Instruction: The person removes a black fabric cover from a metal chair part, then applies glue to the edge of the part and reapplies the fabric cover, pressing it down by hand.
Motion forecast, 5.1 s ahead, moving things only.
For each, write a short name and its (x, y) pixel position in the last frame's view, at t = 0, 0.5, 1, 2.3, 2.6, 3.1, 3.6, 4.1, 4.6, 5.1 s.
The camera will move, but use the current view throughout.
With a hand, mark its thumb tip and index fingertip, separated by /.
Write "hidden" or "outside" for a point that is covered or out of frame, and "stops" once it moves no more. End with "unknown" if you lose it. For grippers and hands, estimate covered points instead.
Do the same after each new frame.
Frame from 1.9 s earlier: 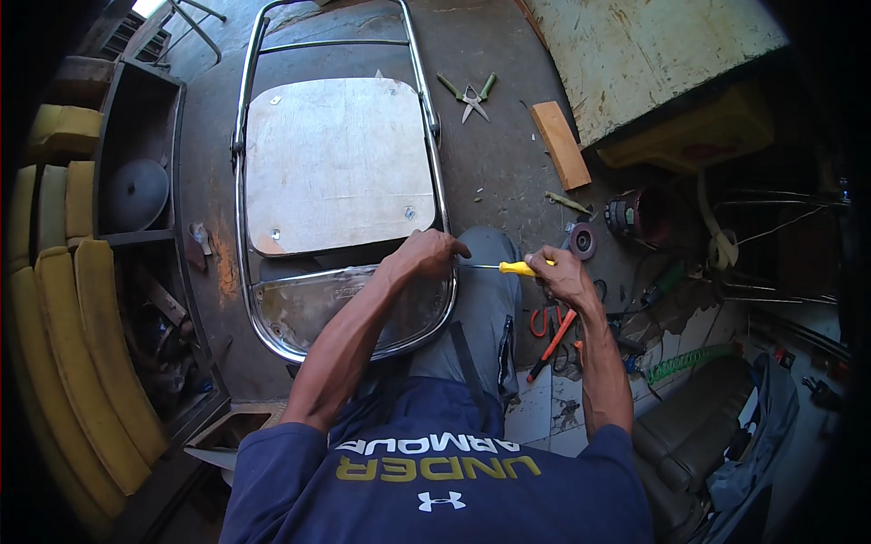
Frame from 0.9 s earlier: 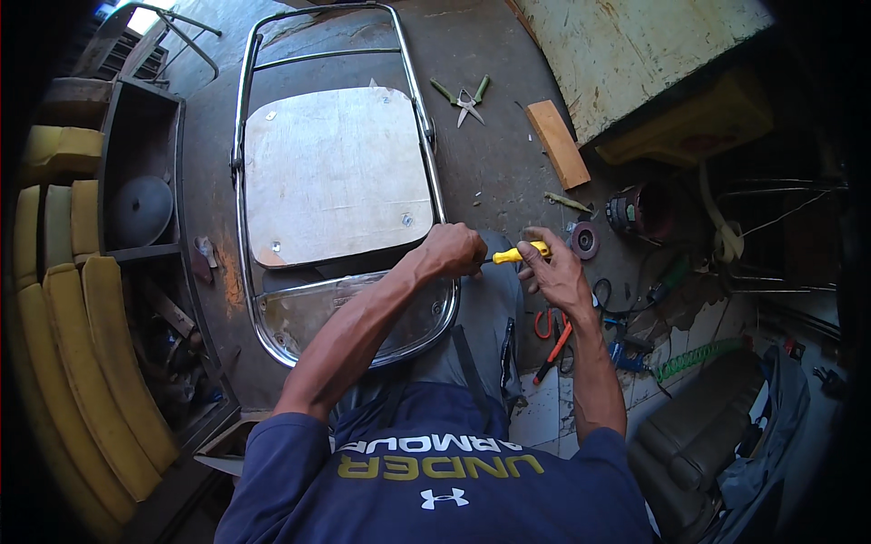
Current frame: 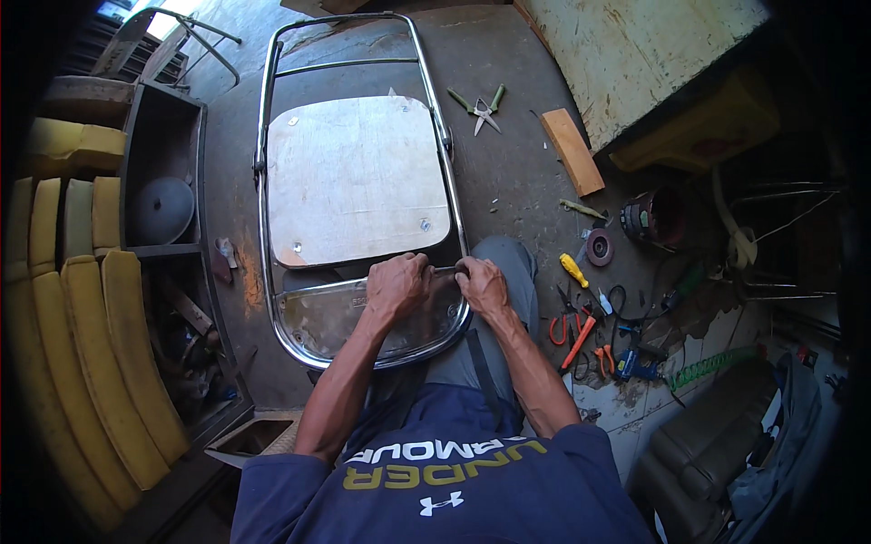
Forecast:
yellow-handled screwdriver: (577, 276) (577, 276) (577, 276) (523, 307) (520, 311) (523, 311) (526, 305) (525, 318) (540, 319) (553, 320)
left hand: (431, 269)/(419, 271) (435, 284)/(436, 274) (454, 317)/(455, 311) (438, 347)/(444, 334) (440, 347)/(446, 334) (460, 360)/(464, 357) (502, 312)/(504, 304) (505, 325)/(509, 309) (451, 344)/(455, 330) (458, 355)/(459, 330)
right hand: (457, 275)/(458, 267) (458, 275)/(463, 267) (518, 260)/(523, 253) (528, 310)/(558, 284) (539, 305)/(553, 295) (542, 314)/(538, 272) (536, 315)/(542, 276) (545, 320)/(544, 294) (473, 311)/(470, 295) (468, 308)/(471, 302)

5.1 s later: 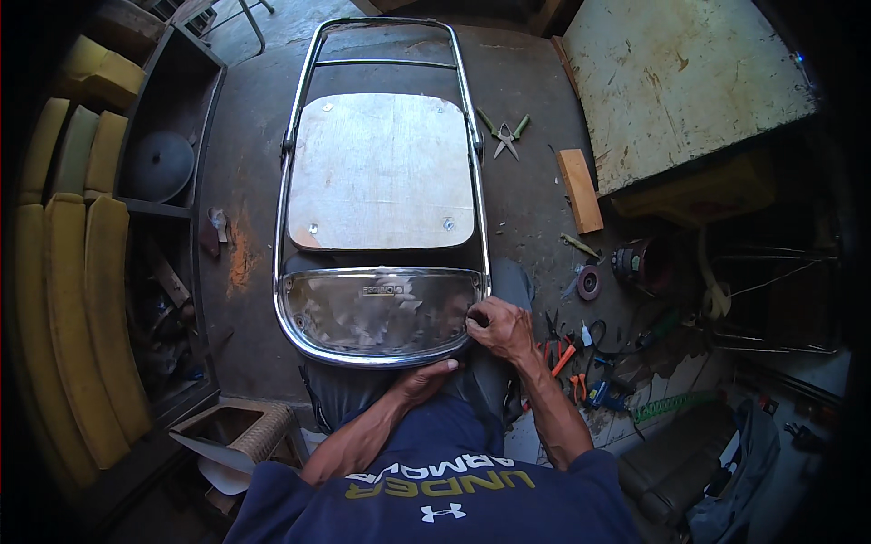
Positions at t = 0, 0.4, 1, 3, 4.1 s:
metal folding chair: (381, 184) (381, 181) (372, 184) (289, 8) outside
black fabric-covered backrest pad: hidden hidden hidden (372, 298) (261, 378)
left hand: (453, 365)/(456, 341) (455, 361)/(463, 344) (453, 351)/(460, 335) (407, 385)/(418, 383) (296, 418)/(291, 407)
right hand: (471, 320)/(474, 314) (534, 299)/(542, 297) (402, 361)/(368, 316) unknown

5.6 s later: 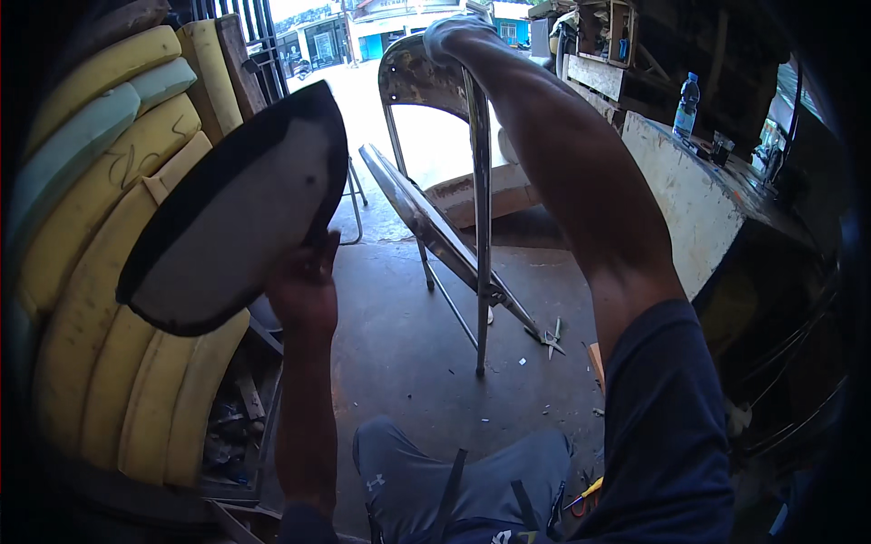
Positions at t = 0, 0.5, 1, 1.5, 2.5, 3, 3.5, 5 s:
metal folding chair: (442, 218) (465, 212) (455, 210) (448, 205) (465, 293) (474, 346) stops
black fabric-covered backrest pad: (238, 215) (353, 187) (380, 341) (380, 341) (380, 341) (309, 402) (344, 404) (473, 514)
left hand: (292, 261)/(299, 239) (387, 192)/(401, 199) (445, 174)/(399, 165) (429, 176)/(392, 158) (391, 286)/(385, 282) (294, 412)/(288, 420) (309, 426)/(309, 416) (509, 488)/(505, 487)
right hand: (441, 52)/(438, 42) (496, 40)/(487, 27) (490, 37)/(474, 26) (452, 40)/(456, 34) unknown

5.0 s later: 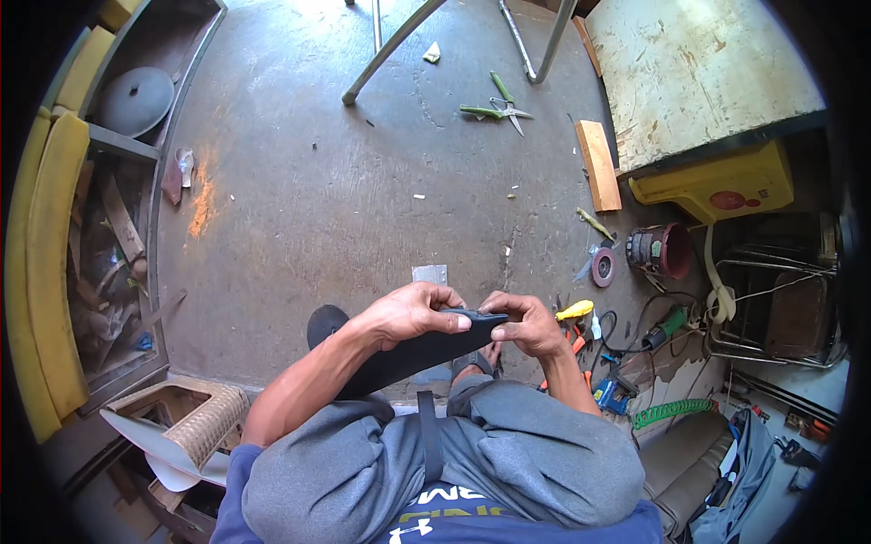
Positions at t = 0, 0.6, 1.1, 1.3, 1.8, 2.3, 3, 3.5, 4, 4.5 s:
black fabric-covered backrest pad: (415, 351) (419, 355) (418, 353) (418, 355) (387, 344) (390, 347) (363, 308) (400, 270) (379, 251) (379, 258)
left hand: (471, 328)/(463, 322) (467, 335)/(464, 325) (467, 319)/(462, 310) (456, 333)/(451, 322) (442, 304)/(453, 297) (446, 298)/(444, 288) (449, 276)/(460, 265) (446, 283)/(470, 274) (429, 277)/(447, 258) (443, 292)/(468, 278)
right hand: (497, 332)/(481, 316) (492, 319)/(484, 323) (484, 316)/(474, 309) (485, 324)/(483, 314) (482, 303)/(481, 290) (478, 292)/(483, 283) (474, 282)/(477, 271) (497, 290)/(503, 287) (489, 299)/(492, 293) (486, 310)/(491, 303)

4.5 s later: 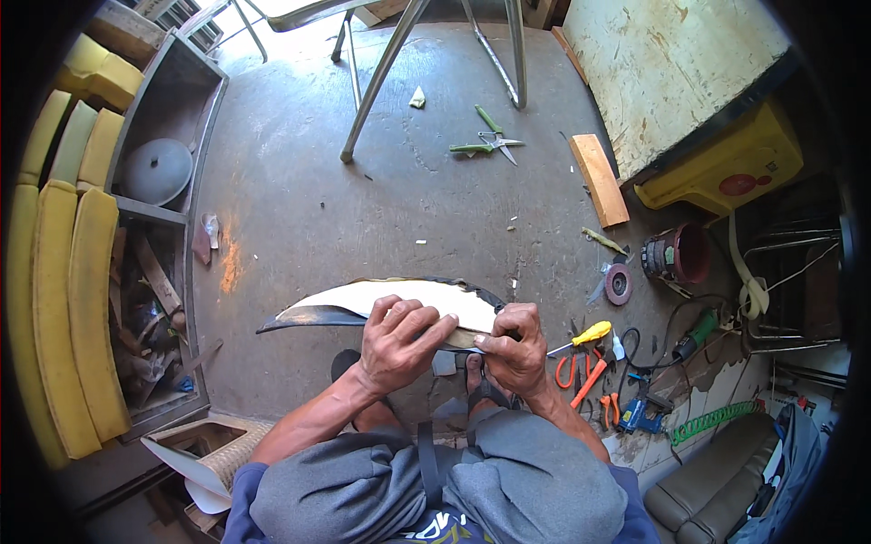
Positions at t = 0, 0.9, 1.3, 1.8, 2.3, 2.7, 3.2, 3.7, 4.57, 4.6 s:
black fabric-covered backrest pad: (381, 306) (389, 383) (386, 386) (450, 398) (443, 409) (408, 404) (417, 296) (419, 256) (359, 239) (363, 238)
small white glue bottle: (618, 347) (618, 347) (618, 347) (618, 347) (618, 347) (618, 347) (618, 347) (618, 347) (590, 311) (577, 311)
left hand: (434, 334)/(453, 320) (474, 374)/(467, 366) (474, 371)/(466, 371) (477, 386)/(459, 390) (472, 393)/(459, 394) (478, 417)/(467, 413) (491, 382)/(484, 382) (452, 321)/(454, 331) (406, 316)/(418, 310) (405, 316)/(417, 310)
right hand: (480, 347)/(479, 341) (491, 374)/(498, 367) (491, 367)/(491, 371) (490, 385)/(494, 383) (491, 391)/(497, 395) (495, 413)/(496, 411) (515, 320)/(514, 320) (473, 326)/(478, 322) (589, 321)/(598, 306) (570, 319)/(578, 298)

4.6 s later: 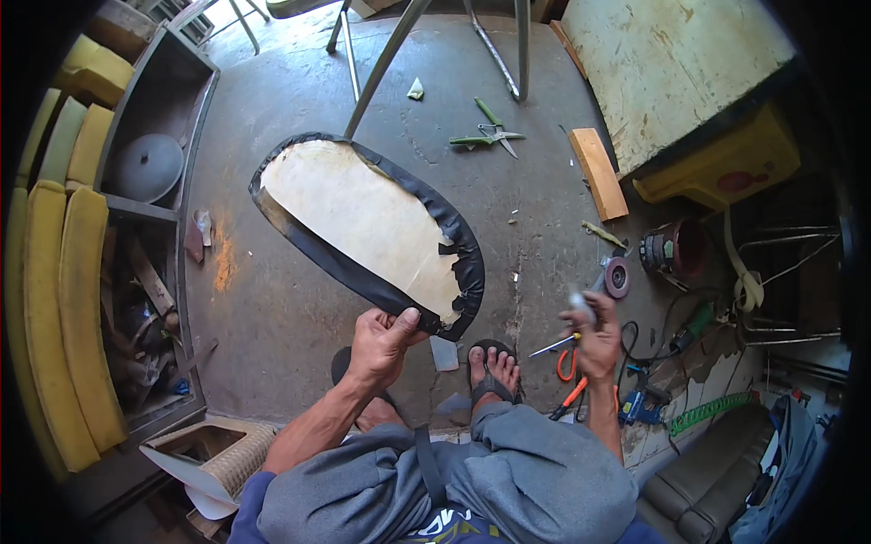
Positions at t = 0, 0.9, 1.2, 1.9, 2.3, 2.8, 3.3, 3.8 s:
black fabric-covered backrest pad: (367, 231) (372, 224) (373, 224) (355, 229) (344, 227) (357, 229) (365, 223) (365, 228)
small white glue bottle: (582, 306) (457, 315) (460, 317) (481, 305) stops
right hand: (574, 313)/(583, 293) (462, 332)/(468, 306) (466, 333)/(473, 310) (428, 315)/(475, 289) (431, 307)/(468, 300) (436, 304)/(471, 303) stops

